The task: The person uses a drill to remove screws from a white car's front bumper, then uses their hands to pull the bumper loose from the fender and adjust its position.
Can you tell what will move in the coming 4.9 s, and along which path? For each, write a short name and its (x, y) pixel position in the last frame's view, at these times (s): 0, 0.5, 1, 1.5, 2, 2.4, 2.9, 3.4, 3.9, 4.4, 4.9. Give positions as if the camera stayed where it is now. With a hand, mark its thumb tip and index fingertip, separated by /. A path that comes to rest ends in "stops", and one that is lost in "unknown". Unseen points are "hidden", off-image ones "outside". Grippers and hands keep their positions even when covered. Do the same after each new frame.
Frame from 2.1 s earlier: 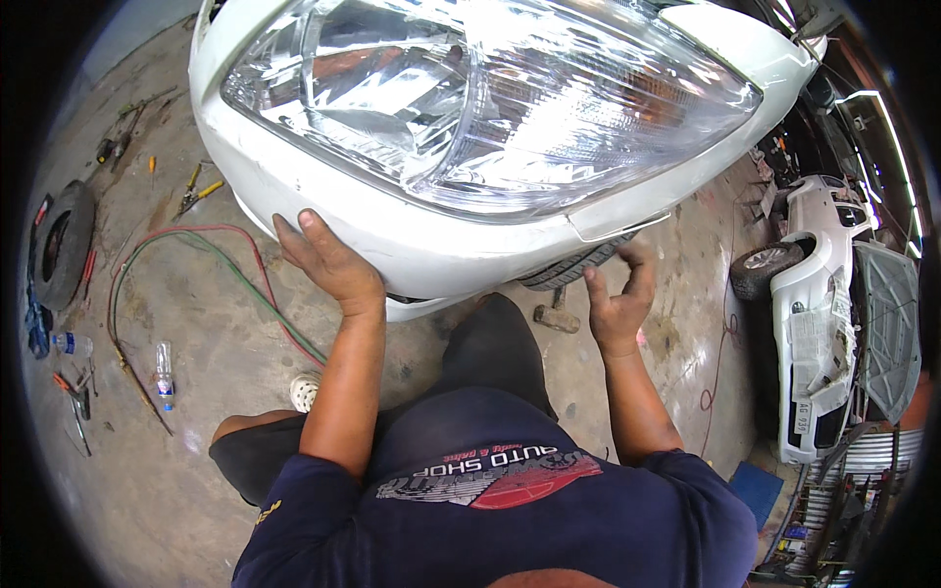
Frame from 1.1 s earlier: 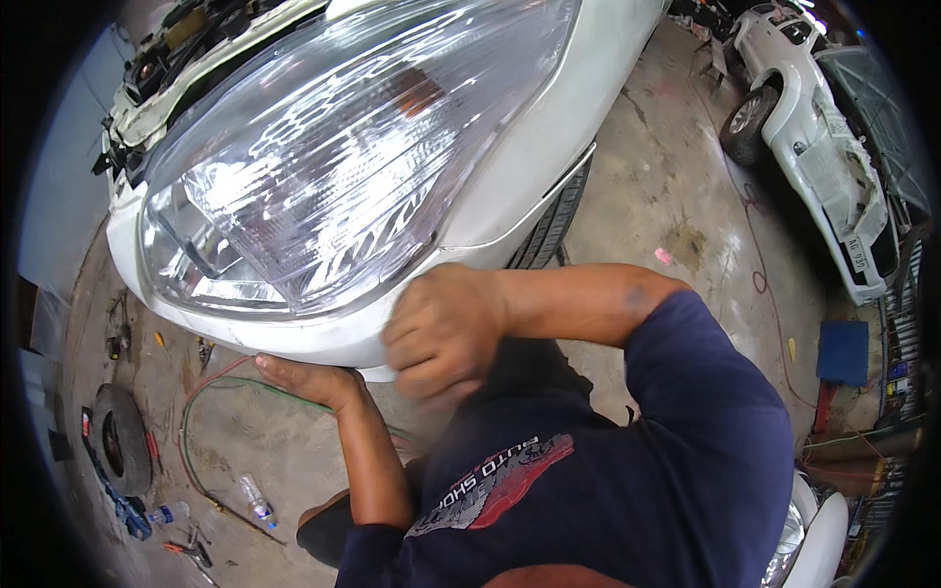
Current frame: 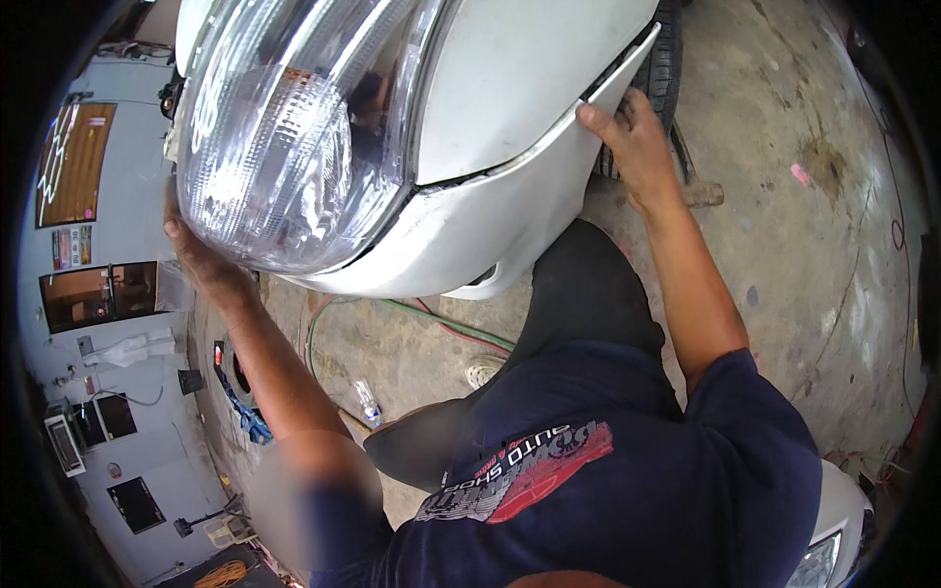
white front bumper: (426, 247) (423, 283) (413, 289) (375, 288) (375, 299) (363, 325) (357, 320) (358, 323) (329, 323) (358, 281) (336, 285)
left hand: (165, 226)/(176, 183) (175, 215)/(186, 176) (583, 418)/(563, 418) (511, 317)/(507, 309) (374, 310)/(325, 278) (354, 326)/(304, 275) (338, 319)/(309, 290) (333, 321)/(304, 291) (253, 257)/(249, 275) (338, 289)/(399, 280) (347, 292)/(399, 268)
right hand: (569, 120)/(605, 86) (585, 159)/(633, 114) (583, 160)/(635, 112) (583, 134)/(617, 90) (473, 261)/(448, 186) (437, 297)/(440, 250) (423, 250)/(440, 197) (421, 269)/(430, 219) (424, 289)/(429, 248) (444, 270)/(452, 229) (416, 324)/(380, 273)

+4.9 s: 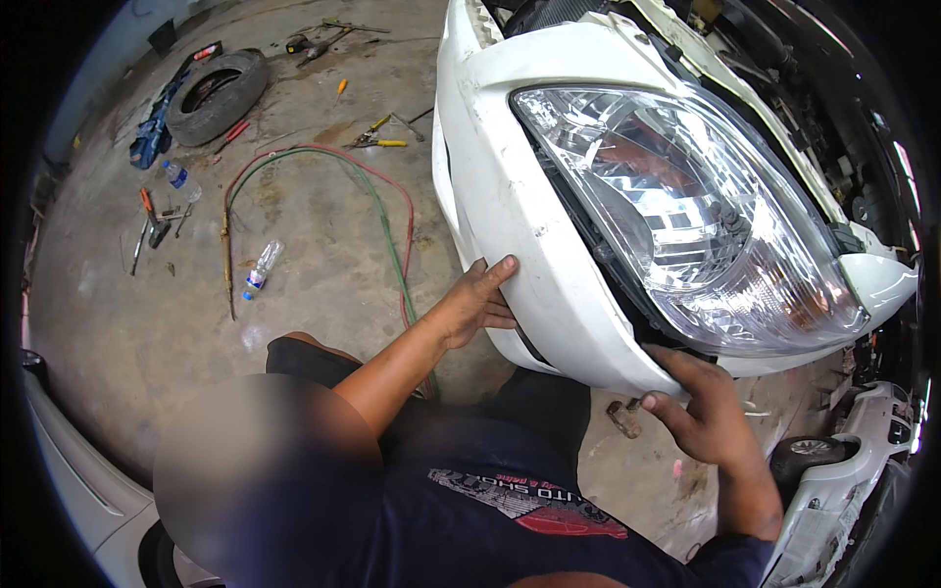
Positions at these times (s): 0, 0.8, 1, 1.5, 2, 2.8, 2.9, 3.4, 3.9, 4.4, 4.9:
white front bumper: (522, 243) (510, 214) (510, 215) (512, 212) (515, 219) (518, 223) (516, 227) (511, 210) (505, 198) (485, 198) (509, 179)
left hand: (505, 250)/(507, 267) (440, 172)/(458, 183) (444, 175)/(468, 185) (430, 178)/(464, 187) (430, 243)/(450, 265) (491, 236)/(470, 235) (498, 237)/(472, 231) (557, 270)/(510, 206) (535, 234)/(491, 173) (486, 161)/(522, 124) (469, 163)/(518, 141)
right hand: (642, 402)/(653, 348) (602, 334)/(623, 309) (599, 335)/(621, 311) (603, 335)/(625, 314) (598, 337)/(627, 308) (501, 171)/(520, 171) (495, 162)/(510, 162) (505, 157)/(518, 150) (521, 167)/(526, 155) (511, 175)/(521, 153) (518, 240)/(543, 229)

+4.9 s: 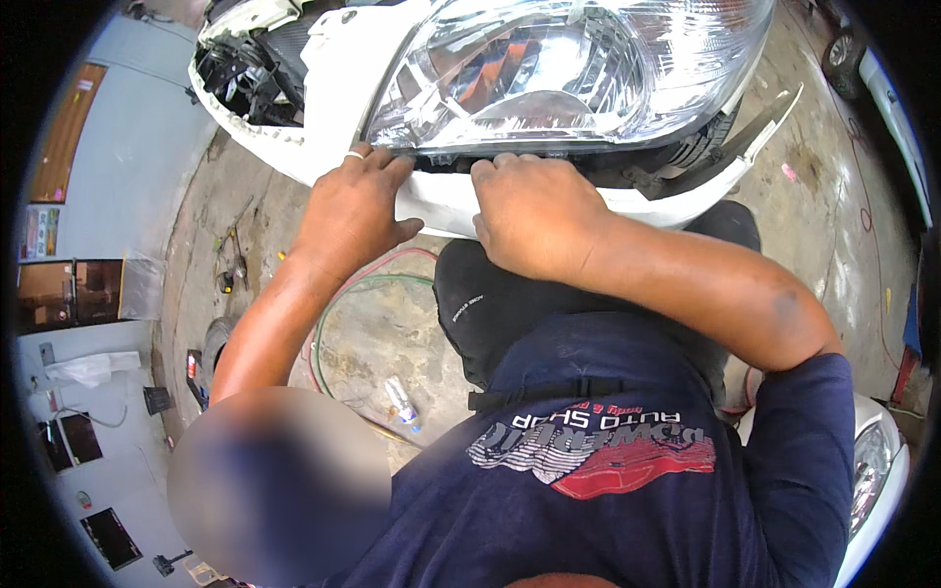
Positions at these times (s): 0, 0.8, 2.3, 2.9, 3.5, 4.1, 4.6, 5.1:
white front bumper: (438, 198) (484, 207) (492, 206) (507, 228) (411, 193) (437, 201) stops
left hand: (406, 223)/(406, 169) (410, 227)/(409, 176) (414, 180)/(418, 188) (418, 173)/(424, 180) (338, 177)/(340, 154) (445, 208)/(396, 176) (446, 201)/(392, 174) (460, 210)/(399, 179)
right hand: (497, 223)/(500, 193) (564, 213)/(603, 179) (596, 238)/(598, 208) (440, 201)/(453, 194) (458, 193)/(471, 187) (481, 203)/(467, 175) (482, 215)/(496, 199) (460, 196)/(465, 201)

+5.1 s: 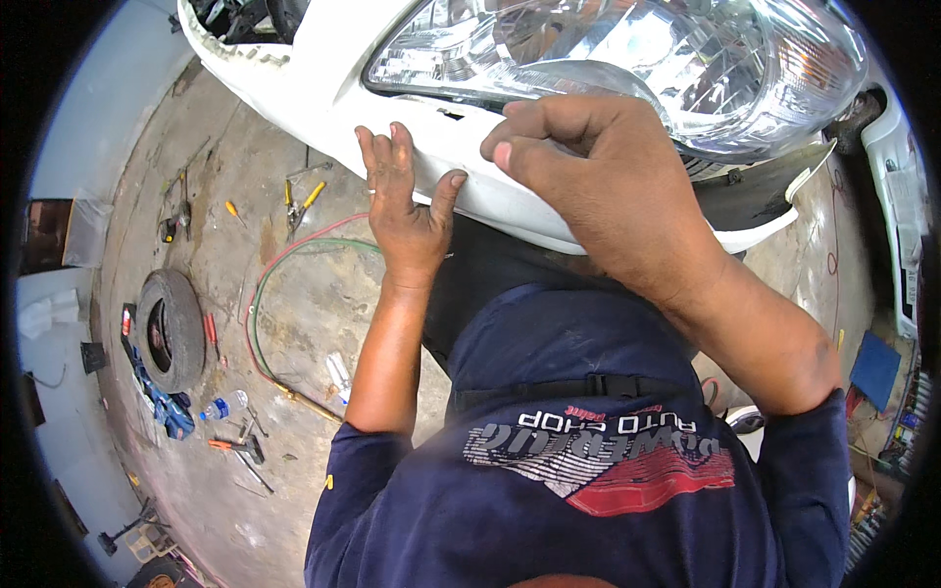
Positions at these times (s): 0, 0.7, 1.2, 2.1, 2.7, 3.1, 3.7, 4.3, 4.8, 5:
white front bumper: (456, 150) (501, 164) (557, 170) (663, 179) (704, 179) (692, 171) (669, 184) (587, 185) (657, 202) (576, 176)
left hand: (465, 174)/(401, 121) (469, 164)/(405, 117) (469, 166)/(410, 116) (682, 260)/(697, 240) (658, 255)/(675, 224) (657, 252)/(675, 222) (717, 174)/(773, 135) outside (652, 131)/(707, 114) (695, 327)/(712, 316)
right hand: (511, 152)/(507, 162) (589, 239)/(583, 192) (733, 204)/(774, 174) (756, 171)/(758, 164) (813, 120)/(829, 129) (810, 112)/(824, 116) (739, 152)/(749, 177) (722, 182)/(749, 188) (727, 183)/(756, 192) (723, 175)/(751, 187)

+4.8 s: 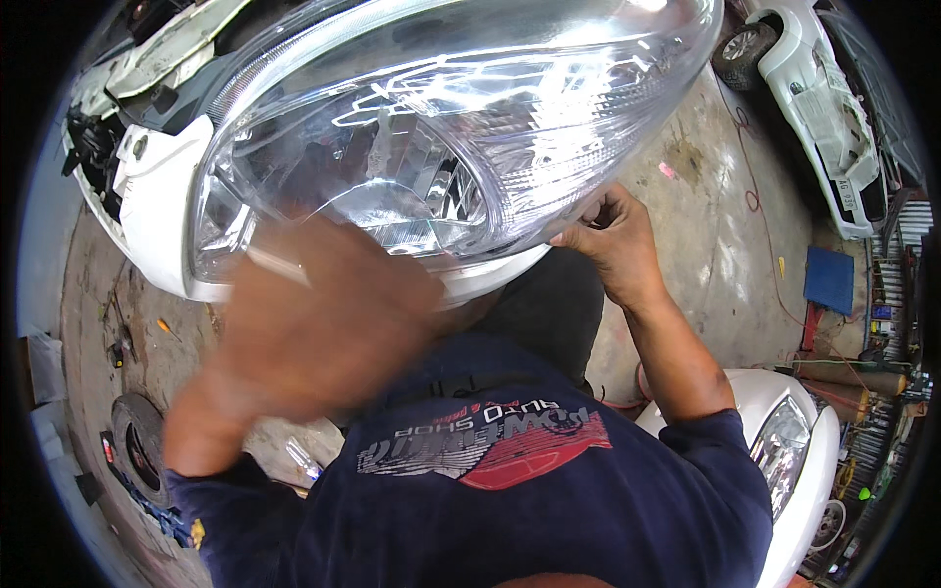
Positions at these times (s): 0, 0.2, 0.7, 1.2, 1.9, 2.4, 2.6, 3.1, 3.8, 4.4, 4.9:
white front bumper: (470, 282) (383, 297) (357, 305) (422, 282) (447, 265) (439, 258) (427, 257) (390, 243) (404, 240) (429, 240) (455, 254)
left hand: (372, 306)/(416, 266) (525, 402)/(542, 387) (550, 354)/(528, 342) unknown
right hand: (544, 231)/(588, 221) (536, 226)/(580, 218) (533, 227)/(577, 220) (535, 205)/(556, 209) (533, 204)/(601, 154) (538, 202)/(588, 153) (535, 197)/(583, 143) (517, 183)/(580, 139) (538, 174)/(595, 113) (539, 182)/(603, 115) (548, 186)/(609, 116)

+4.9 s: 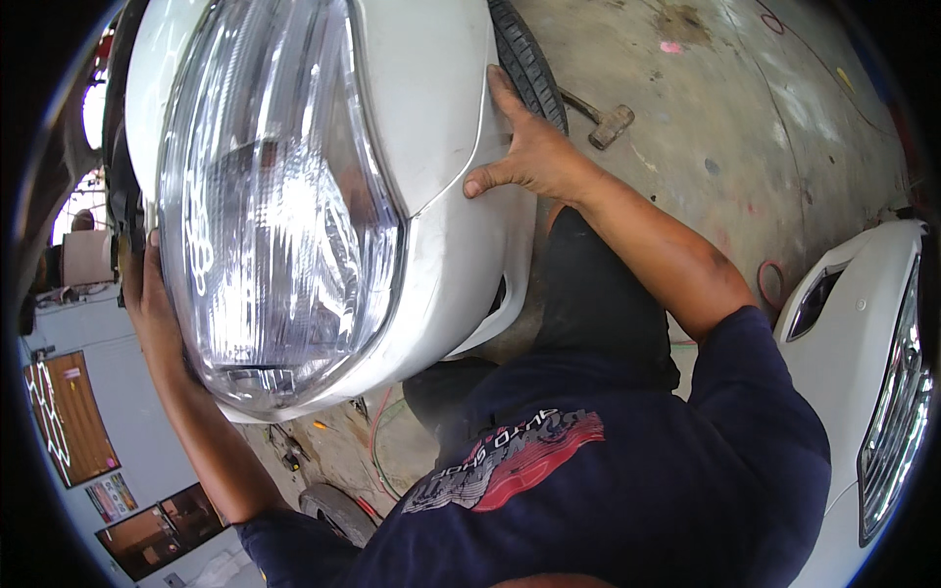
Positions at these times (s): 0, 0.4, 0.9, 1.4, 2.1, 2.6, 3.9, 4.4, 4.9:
white front bumper: (441, 301) (384, 359) (305, 432) (289, 450) (222, 439) (88, 489) stops
left hand: (152, 246)/(148, 235) (165, 214)/(161, 206) (170, 208)/(168, 229) (171, 207)/(163, 225) (169, 212)/(173, 227) (169, 256)/(151, 243) (652, 506)/(652, 504) (557, 579)/(560, 576) (589, 542)/(588, 538)
right hand: (464, 202)/(498, 72) (452, 202)/(500, 78) (430, 300)/(496, 142) (415, 291)/(491, 135) (444, 269)/(493, 152) (502, 267)/(511, 245) outside (768, 16)/(729, 37) outside/(637, 2)

